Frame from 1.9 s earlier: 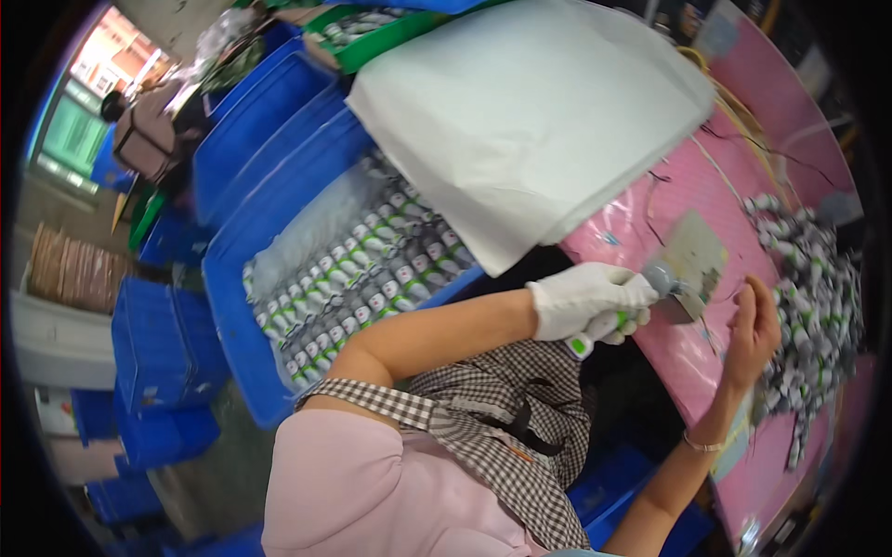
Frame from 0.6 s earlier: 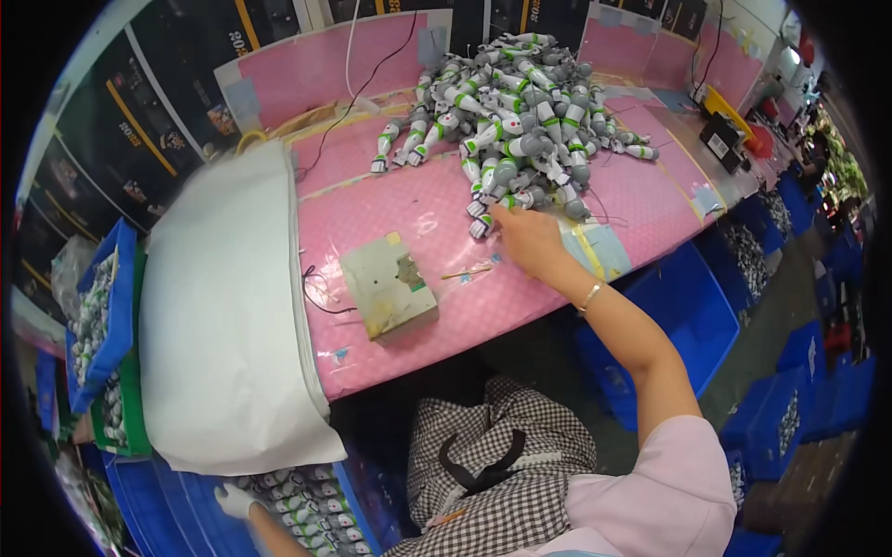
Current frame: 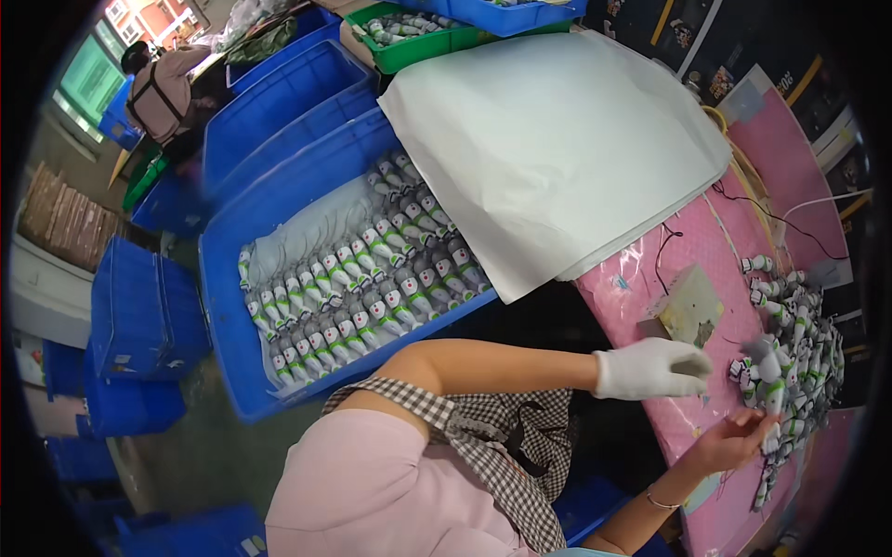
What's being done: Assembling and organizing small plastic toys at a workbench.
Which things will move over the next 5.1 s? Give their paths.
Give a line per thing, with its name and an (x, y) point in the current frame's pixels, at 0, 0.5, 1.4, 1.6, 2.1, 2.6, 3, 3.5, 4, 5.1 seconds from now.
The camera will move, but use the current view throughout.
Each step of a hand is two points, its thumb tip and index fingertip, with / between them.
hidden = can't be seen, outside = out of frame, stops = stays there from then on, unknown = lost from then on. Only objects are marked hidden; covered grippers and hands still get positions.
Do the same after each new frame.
white and green toy arm: (768, 373) (696, 288) (712, 295) (712, 299) (714, 301) (713, 298) (712, 296) (696, 290) (677, 333) (665, 350)
thin wooden pick: (706, 379) (706, 379) (707, 356) (700, 337) (699, 344) (700, 341) (706, 348) (705, 387) stops
left hand: (697, 380)/(702, 365) (705, 254)/(708, 256) (735, 282)/(723, 284) stops
right hand: (764, 422)/(768, 406) (699, 367)/(692, 326) (703, 367)/(707, 365) (703, 349)/(706, 344) (702, 354)/(705, 350) (698, 353)/(700, 349) (707, 362)/(712, 358) (692, 375)/(706, 372) (716, 361)/(717, 346) (702, 340)/(692, 346)

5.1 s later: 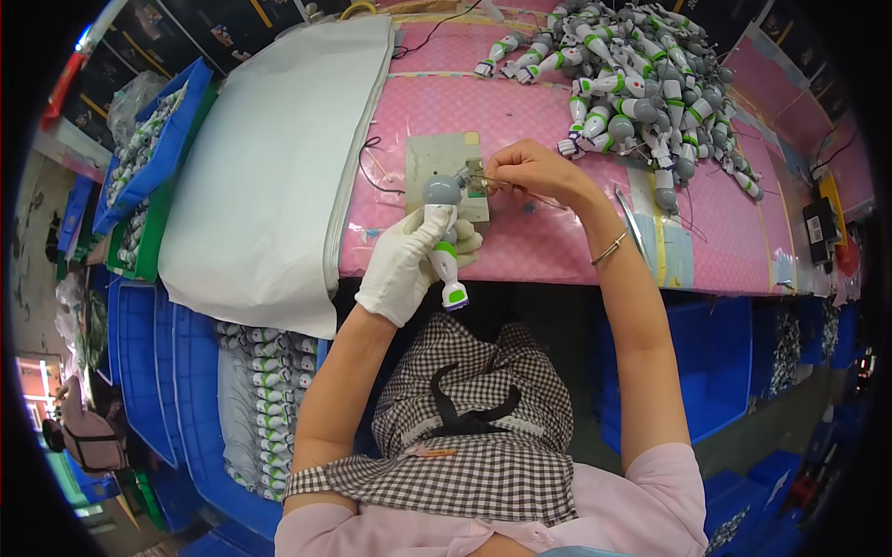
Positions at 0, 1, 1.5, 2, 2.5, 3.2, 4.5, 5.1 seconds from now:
white and green toy arm: (445, 242) (325, 266) (255, 352) (247, 361) (241, 338) hidden hidden hidden
white and green toy arm: hidden hidden hidden hidden hidden hidden (479, 193) (406, 186)
left hand: (441, 204)/(459, 213) (264, 250)/(328, 212) (234, 341)/(249, 341) (235, 353)/(236, 363) (232, 339)/(236, 355) (222, 341)/(228, 352) (486, 203)/(515, 149) (358, 150)/(394, 135)
right hand: (492, 177)/(492, 191) (452, 284)/(442, 275) (415, 303)/(405, 297) (531, 261)/(524, 250) (578, 264)/(573, 255) (609, 232)/(607, 221) (576, 174)/(526, 193) (453, 264)/(443, 216)

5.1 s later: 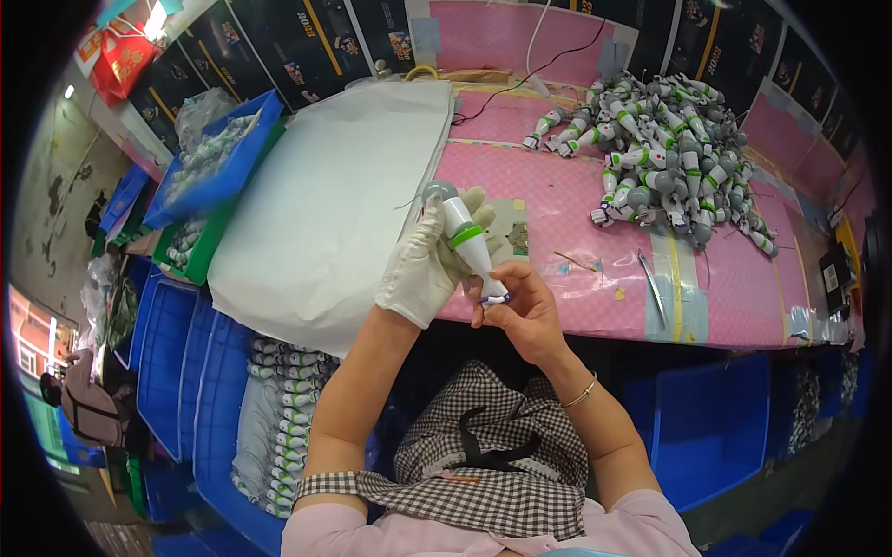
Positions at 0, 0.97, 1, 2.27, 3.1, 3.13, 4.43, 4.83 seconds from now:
white and green toy arm: (466, 237) (477, 242) (478, 242) (469, 264) (501, 314) (499, 309) (473, 295) (266, 377)
thin wooden pick: (573, 260) (484, 250) (488, 246) hidden hidden hidden (564, 256) (564, 256)
left hand: (430, 201)/(458, 193) (460, 248)/(444, 242) (463, 249)/(446, 244) (418, 223)/(476, 218) (517, 310)/(515, 305) (516, 305)/(513, 300) (493, 298)/(499, 288) (270, 361)/(268, 366)
right hand: (498, 305)/(493, 265) (492, 263)/(490, 248) (493, 262)/(492, 247) (553, 243)/(552, 237) (543, 251)/(540, 249) (541, 251)/(539, 249) (555, 160)/(556, 156) (548, 141)/(555, 127)

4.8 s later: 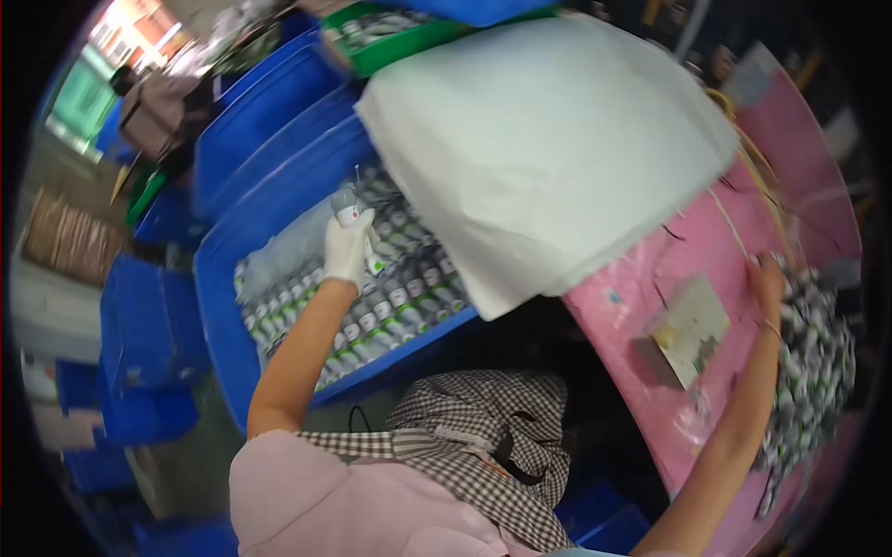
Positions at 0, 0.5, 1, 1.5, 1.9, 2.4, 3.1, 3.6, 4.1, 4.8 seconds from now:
white and green toy arm: (358, 231) (327, 221) (355, 214) (320, 215) hidden hidden hidden hidden hidden hidden
white and green toy arm: (764, 262) (773, 282) (794, 378) (688, 329) (620, 279) (672, 335) (664, 314) (651, 320) (630, 387) (658, 386)
left hand: (370, 213)/(363, 214) (325, 204)/(326, 211) (352, 197)/(356, 207) (505, 234)/(520, 226) (608, 229)/(630, 224) (657, 291)/(675, 280) (656, 283)/(641, 267) (635, 245)/(667, 275) (637, 317)/(661, 368) (665, 376)/(657, 365)
right hand: (748, 260)/(759, 254) (745, 306)/(753, 291) (779, 417)/(788, 402) (671, 396)/(686, 376) (638, 373)/(640, 332) (663, 402)/(650, 346) (665, 376)/(652, 352) (610, 376)/(627, 362) (734, 344)/(722, 318) (700, 354)/(696, 351)

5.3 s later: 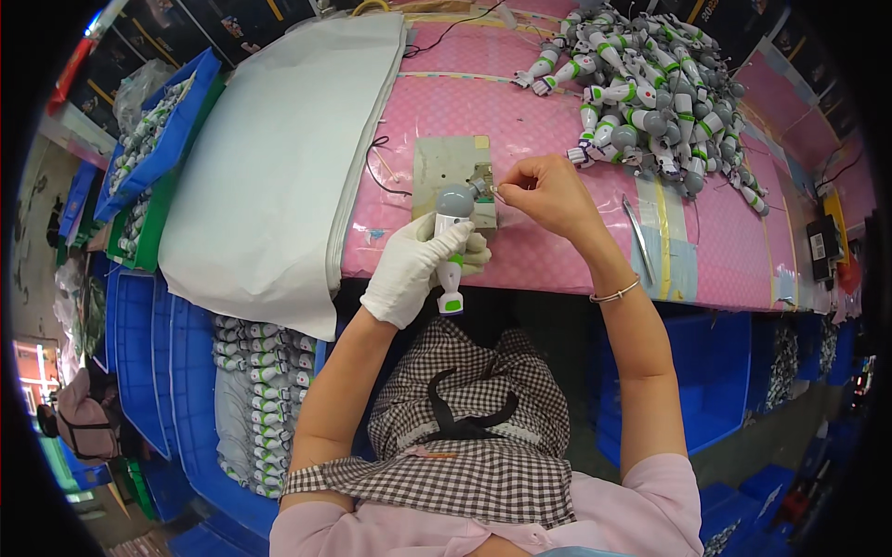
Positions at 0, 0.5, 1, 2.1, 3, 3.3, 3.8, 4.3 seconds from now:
white and green toy arm: (452, 248) (452, 247) (269, 303) hidden hidden hidden hidden hidden
white and green toy arm: hidden hidden hidden hidden (388, 180) (390, 214) (442, 295) (447, 255)
left hand: (464, 222)/(472, 223) (466, 219)/(476, 221) (273, 279)/(275, 267) (224, 360)/(223, 366) (337, 157)/(364, 138) (346, 173)/(395, 160) (413, 236)/(475, 250) (457, 226)/(465, 226)
right hand: (507, 190)/(511, 191) (503, 187)/(516, 195) (617, 126)/(605, 107) (659, 69)/(656, 49) (433, 248)/(419, 199) (443, 284)/(424, 250) (523, 169)/(503, 166) (508, 188)/(504, 183)

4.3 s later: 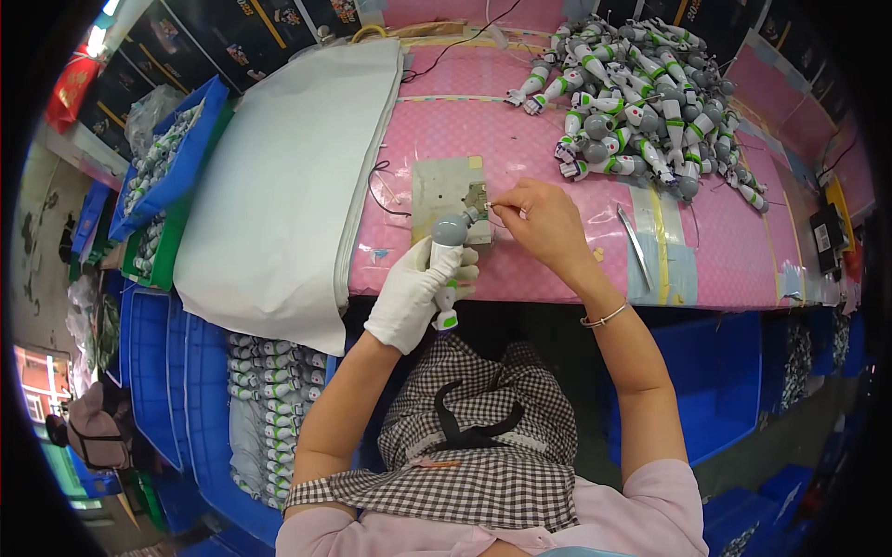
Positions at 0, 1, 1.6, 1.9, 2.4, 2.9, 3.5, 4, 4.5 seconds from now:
white and green toy arm: (446, 272) (451, 267) (438, 287) (244, 368) (252, 414) hidden hidden hidden hidden
white and green toy arm: hidden hidden hidden hidden hidden (478, 161) (358, 245) (384, 235) (371, 272)
left hand: (454, 244)/(463, 244) (464, 239)/(475, 239) (451, 271)/(459, 265) (236, 344)/(235, 346) (241, 410)/(244, 411) (216, 364)/(212, 366) (310, 234)/(327, 205) (331, 228)/(363, 198) (311, 229)/(371, 208)
right hand: (502, 206)/(499, 201) (499, 210)/(502, 208) (556, 168)/(546, 172) (613, 132)/(595, 108) (602, 69)/(598, 63) (488, 196)/(471, 134) (438, 272)/(409, 252) (463, 290)/(421, 242) (411, 331)/(393, 316)

